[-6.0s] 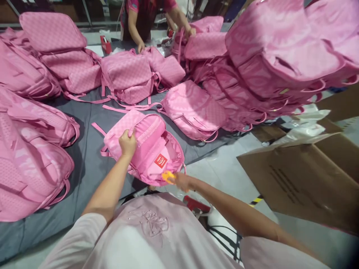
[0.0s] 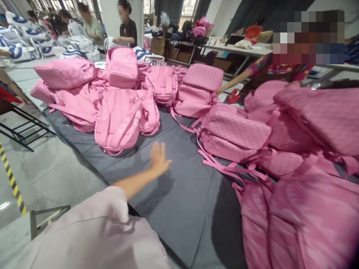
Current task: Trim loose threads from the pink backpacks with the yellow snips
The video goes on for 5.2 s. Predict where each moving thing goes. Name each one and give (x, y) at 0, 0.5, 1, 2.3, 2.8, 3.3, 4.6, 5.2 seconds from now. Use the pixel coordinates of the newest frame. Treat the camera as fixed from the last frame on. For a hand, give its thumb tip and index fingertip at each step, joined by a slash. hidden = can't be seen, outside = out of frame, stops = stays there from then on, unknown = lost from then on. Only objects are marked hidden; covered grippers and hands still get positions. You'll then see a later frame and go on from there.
pink patterned backpack: (118, 120) (118, 126) (148, 173) (162, 174) (169, 182) (171, 181) (178, 177) (174, 173)
yellow tool with metal tip: hidden hidden (179, 207) (214, 203) (233, 223) (190, 257) (171, 231) (173, 242)
left hand: (172, 161)/(164, 143) (128, 162)/(137, 152) (151, 202)/(159, 186) (159, 217)/(167, 198) (166, 204)/(172, 197) (143, 169)/(144, 169) (149, 164)/(154, 174) (151, 159)/(161, 170)

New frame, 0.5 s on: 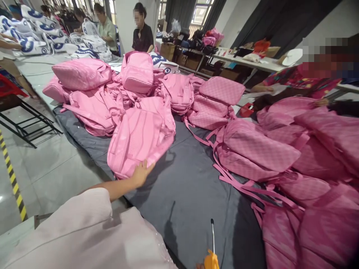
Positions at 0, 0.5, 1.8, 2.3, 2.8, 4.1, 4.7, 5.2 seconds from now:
pink patterned backpack: (140, 138) (181, 200) (193, 200) (204, 211) (204, 209) (214, 206) (211, 203) (211, 201)
yellow tool with metal tip: hidden (211, 240) (251, 239) (278, 268) outside (194, 262) outside outside
left hand: (144, 175)/(154, 165) (175, 228)/(182, 209) (182, 244)/(190, 222) (189, 229)/(195, 221) (162, 186)/(163, 186) (169, 181)/(175, 193) (172, 177)/(183, 189) (179, 181)/(186, 197)

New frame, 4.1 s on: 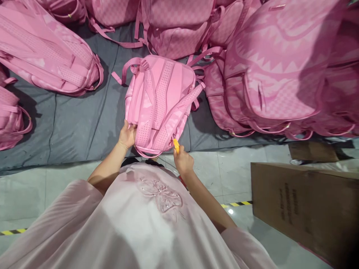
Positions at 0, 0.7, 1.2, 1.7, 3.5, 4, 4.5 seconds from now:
pink patterned backpack: (160, 103) (158, 102) (158, 100) (155, 105) (162, 114) (153, 110) (150, 110)
yellow tool with metal tip: (176, 146) (181, 150) (166, 168) (157, 161) hidden hidden (162, 154)
left hand: (125, 118)/(137, 122) (123, 112)/(140, 113) (131, 109)/(146, 116) (151, 142)/(162, 128) (164, 111)/(171, 108) (163, 104)/(159, 110) (157, 97)/(157, 102)
right hand: (174, 149)/(179, 151) (178, 155)/(180, 157) (166, 176)/(167, 176) (153, 160)/(156, 161) unknown

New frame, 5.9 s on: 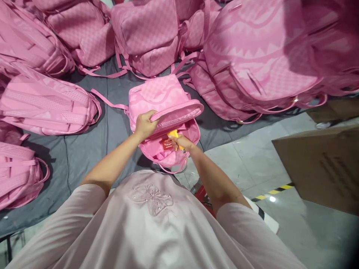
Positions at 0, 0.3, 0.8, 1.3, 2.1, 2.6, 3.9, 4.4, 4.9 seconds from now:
pink patterned backpack: (164, 120) (166, 118) (167, 116) (170, 118) (169, 118) (164, 115) (173, 118) (172, 120) (167, 120)
yellow tool with metal tip: (174, 136) (174, 134) (174, 132) (176, 130) (176, 130) hidden (190, 124) (173, 140) hidden
left hand: (158, 117)/(160, 117) (155, 117)/(159, 115) (160, 116)/(159, 116) (159, 116)/(155, 114) (163, 134)/(160, 134) (175, 156)/(173, 154) (176, 147)/(162, 137) (168, 116)/(163, 124) (154, 108)/(152, 108)
right hand: (166, 135)/(170, 139) (167, 136)/(171, 137) (173, 137)/(172, 136) (176, 134)/(176, 132) (176, 134)/(175, 132) unknown

